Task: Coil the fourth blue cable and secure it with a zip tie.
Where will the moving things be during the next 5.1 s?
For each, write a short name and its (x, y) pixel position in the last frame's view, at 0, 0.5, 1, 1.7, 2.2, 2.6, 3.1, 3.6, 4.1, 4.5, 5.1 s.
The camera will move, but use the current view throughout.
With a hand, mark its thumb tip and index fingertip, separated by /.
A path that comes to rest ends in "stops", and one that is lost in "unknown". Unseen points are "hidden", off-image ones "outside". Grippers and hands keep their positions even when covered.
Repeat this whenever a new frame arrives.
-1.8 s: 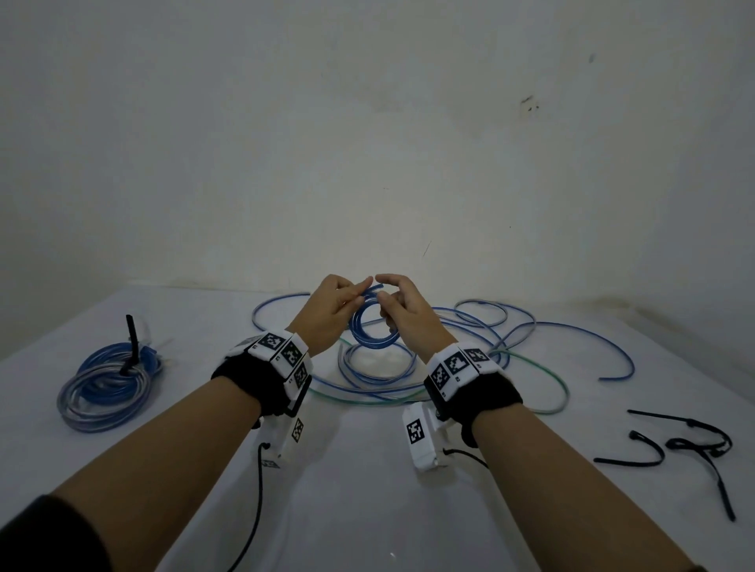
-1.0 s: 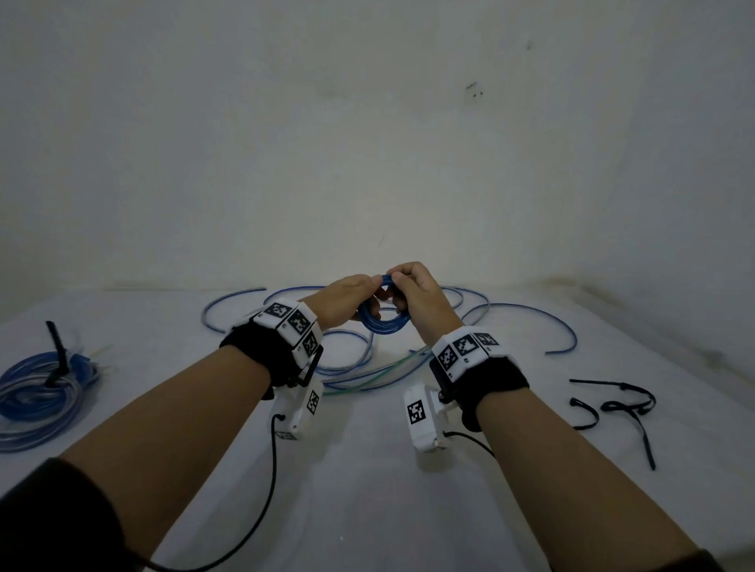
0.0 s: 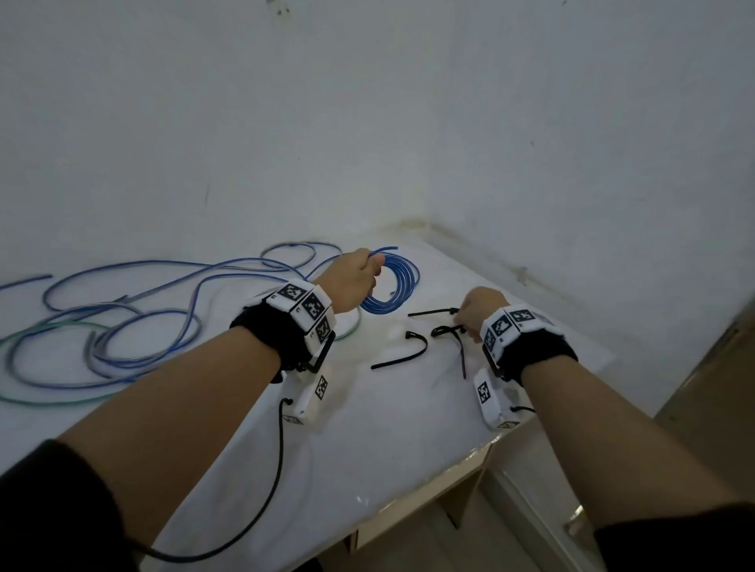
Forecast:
coiled blue cable: (388, 283) (375, 288) (354, 285) (222, 283) (90, 288) (72, 303) (56, 300) (49, 289) (46, 292) (51, 293) (87, 315)
black zip tie: (457, 339) (448, 327) (420, 310) (250, 238) (90, 241) (50, 254) (63, 246) (47, 265) (42, 267) (47, 260) (101, 265)
left hand: (382, 251)/(377, 274) (370, 256)/(366, 276) (347, 252)/(344, 276) (200, 248)/(200, 274) (53, 236)/(71, 280) (31, 263)/(55, 283) (35, 258)/(40, 273) (22, 245)/(24, 261) (31, 246)/(25, 263) (40, 255)/(39, 268) (76, 263)/(82, 282)
right hand: (453, 319)/(463, 324) (455, 334)/(457, 333) (427, 314)/(423, 309) (260, 243)/(251, 243) (97, 252)/(90, 253) (65, 257)/(48, 250) (72, 225)/(67, 243) (62, 251)/(54, 259) (68, 262)/(64, 271) (64, 244)/(71, 244) (131, 225)/(128, 227)

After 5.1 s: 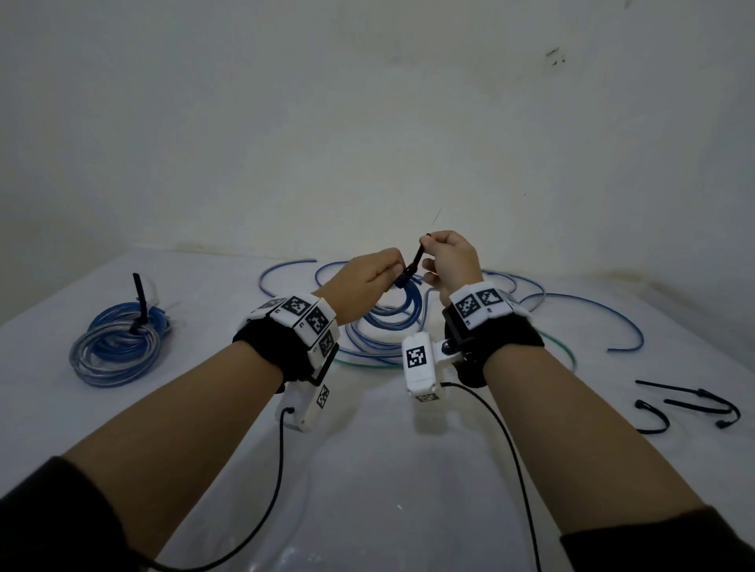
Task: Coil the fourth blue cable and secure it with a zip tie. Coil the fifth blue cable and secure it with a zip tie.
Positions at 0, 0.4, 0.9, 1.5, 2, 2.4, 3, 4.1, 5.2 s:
coiled blue cable: (393, 303) (385, 296) (394, 295) (389, 296) (341, 264) (273, 259) (106, 316) (82, 370) (82, 370)
black zip tie: (410, 268) (403, 253) (407, 250) (406, 248) (330, 227) (271, 212) (125, 267) (102, 325) (102, 325)
long blue cable: (377, 339) (377, 339) (377, 339) (377, 339) (377, 339) (377, 339) (377, 339) (357, 324) (392, 281)
left hand: (397, 263)/(397, 278) (385, 256)/(389, 268) (397, 261)/(395, 268) (390, 260)/(394, 264) (333, 225)/(333, 234) (242, 224)/(248, 219) (90, 286)/(82, 292) (315, 249)/(316, 253) (378, 262)/(382, 274)
right hand: (423, 239)/(425, 241) (403, 241)/(405, 249) (397, 237)/(404, 249) (395, 251)/(398, 257) (356, 228)/(361, 241) (272, 251)/(281, 247) (109, 319)/(115, 316) (362, 310)/(367, 316) (415, 272)/(417, 247)

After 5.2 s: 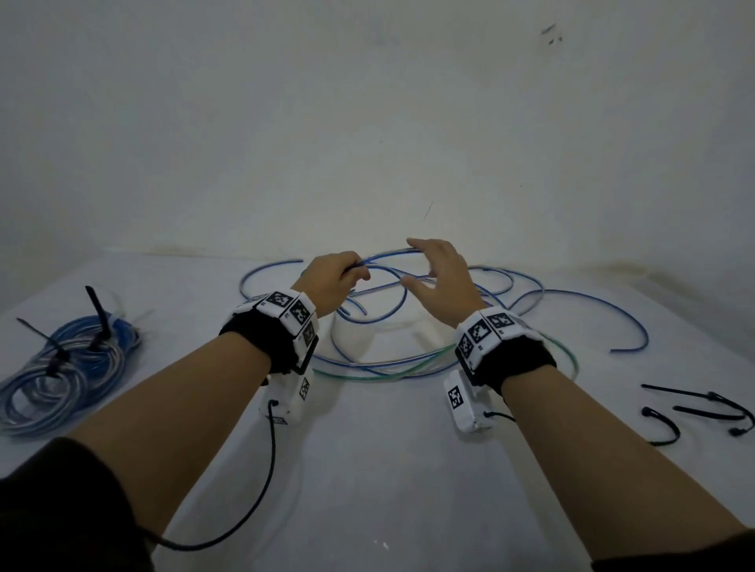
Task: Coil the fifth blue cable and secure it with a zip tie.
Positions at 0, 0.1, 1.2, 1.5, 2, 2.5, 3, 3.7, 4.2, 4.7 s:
long blue cable: (375, 289) (373, 290) (325, 264) (320, 270) (326, 262) (315, 226) (305, 241) (321, 274) (239, 195) (261, 204)
left hand: (363, 265)/(367, 277) (368, 262)/(370, 278) (321, 236)/(324, 261) (326, 236)/(327, 262) (323, 241)/(326, 255) (308, 205)/(312, 213) (337, 237)/(329, 256) (337, 249)/(325, 284) (224, 165)/(247, 186) (251, 173)/(273, 192)
right hand: (403, 275)/(405, 247) (393, 272)/(397, 244) (367, 239)/(381, 204) (361, 228)/(351, 220) (418, 231)/(404, 236) (371, 286)/(362, 289) (336, 299)/(334, 302) (351, 252)/(347, 250) (377, 274)/(372, 272) (363, 273)/(359, 267)

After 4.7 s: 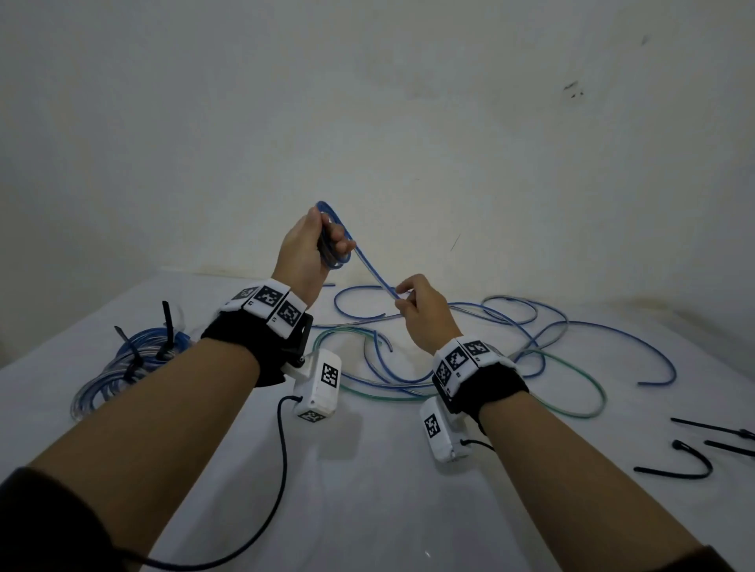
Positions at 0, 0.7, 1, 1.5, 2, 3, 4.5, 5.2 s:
long blue cable: (334, 237) (347, 282) (356, 315) (367, 308) (370, 270) (370, 313) (497, 318) (699, 389)
left hand: (313, 208)/(333, 225) (368, 279)/(361, 298) (375, 289)/(362, 315) (373, 268)/(362, 291) (351, 244)/(366, 257) (330, 236)/(369, 288) (495, 270)/(498, 298) (701, 352)/(694, 369)
right hand: (401, 297)/(397, 293) (377, 310)/(378, 305) (378, 299)/(387, 306) (412, 291)/(402, 294) (410, 304)/(413, 301) (363, 286)/(360, 273) (517, 277)/(519, 288) (734, 345)/(719, 356)

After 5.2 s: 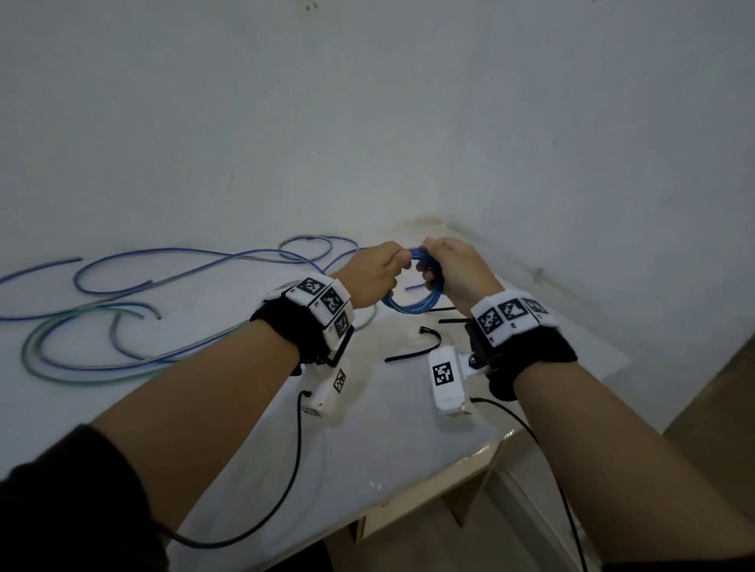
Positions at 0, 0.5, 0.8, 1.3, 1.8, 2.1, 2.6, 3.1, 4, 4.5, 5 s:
long blue cable: (412, 282) (387, 269) (356, 247) (187, 218) (138, 235) (142, 237) (129, 240) (135, 230) (134, 232) (138, 241) (131, 244)
black zip tie: (426, 349) (421, 352) (391, 309) (260, 225) (139, 218) (141, 208) (134, 212) (145, 215) (153, 218) (149, 218) (140, 233)
left hand: (407, 250)/(406, 266) (375, 238)/(380, 257) (339, 216)/(346, 235) (160, 185)/(172, 204) (110, 202)/(122, 219) (113, 197)/(129, 223) (99, 208)/(114, 229) (119, 212)/(140, 218) (141, 219)/(150, 212) (135, 219)/(127, 201) (115, 210)/(123, 205)
right hand: (430, 240)/(421, 251) (423, 350)/(416, 345) (401, 306)/(399, 313) (269, 221)/(263, 228) (150, 212)/(144, 220) (154, 207)/(144, 214) (143, 207)/(131, 220) (158, 200)/(147, 219) (165, 205)/(145, 203) (161, 207)/(139, 203) (153, 208)/(145, 224)

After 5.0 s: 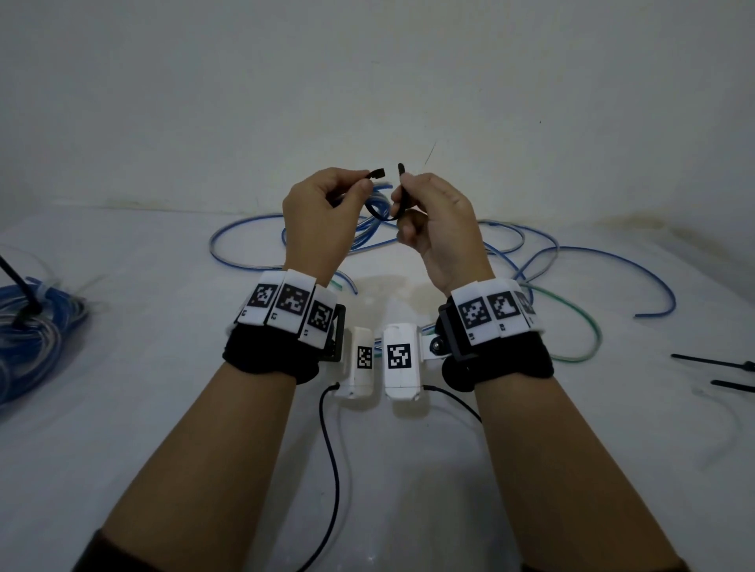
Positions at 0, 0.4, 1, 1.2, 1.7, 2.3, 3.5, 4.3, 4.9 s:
long blue cable: (368, 217) (364, 222) (362, 225) (362, 225) (367, 222) (384, 225) (363, 242) (314, 240) (202, 218)
black zip tie: (392, 209) (379, 210) (377, 211) (376, 212) (381, 214) (400, 214) (390, 192) (322, 173) (209, 152)
left hand: (363, 178)/(369, 172) (366, 181)/(373, 172) (364, 182)/(372, 177) (363, 183)/(370, 179) (366, 189)/(373, 188) (385, 203)/(390, 206) (374, 186)/(380, 196) (310, 185)/(317, 186) (164, 175)/(188, 160)
right hand: (403, 180)/(397, 198) (390, 196)/(386, 212) (386, 199)/(381, 218) (386, 199)/(381, 218) (389, 197)/(386, 217) (405, 193)/(397, 189) (390, 178)/(384, 192) (339, 145)/(343, 167) (229, 206)/(234, 199)

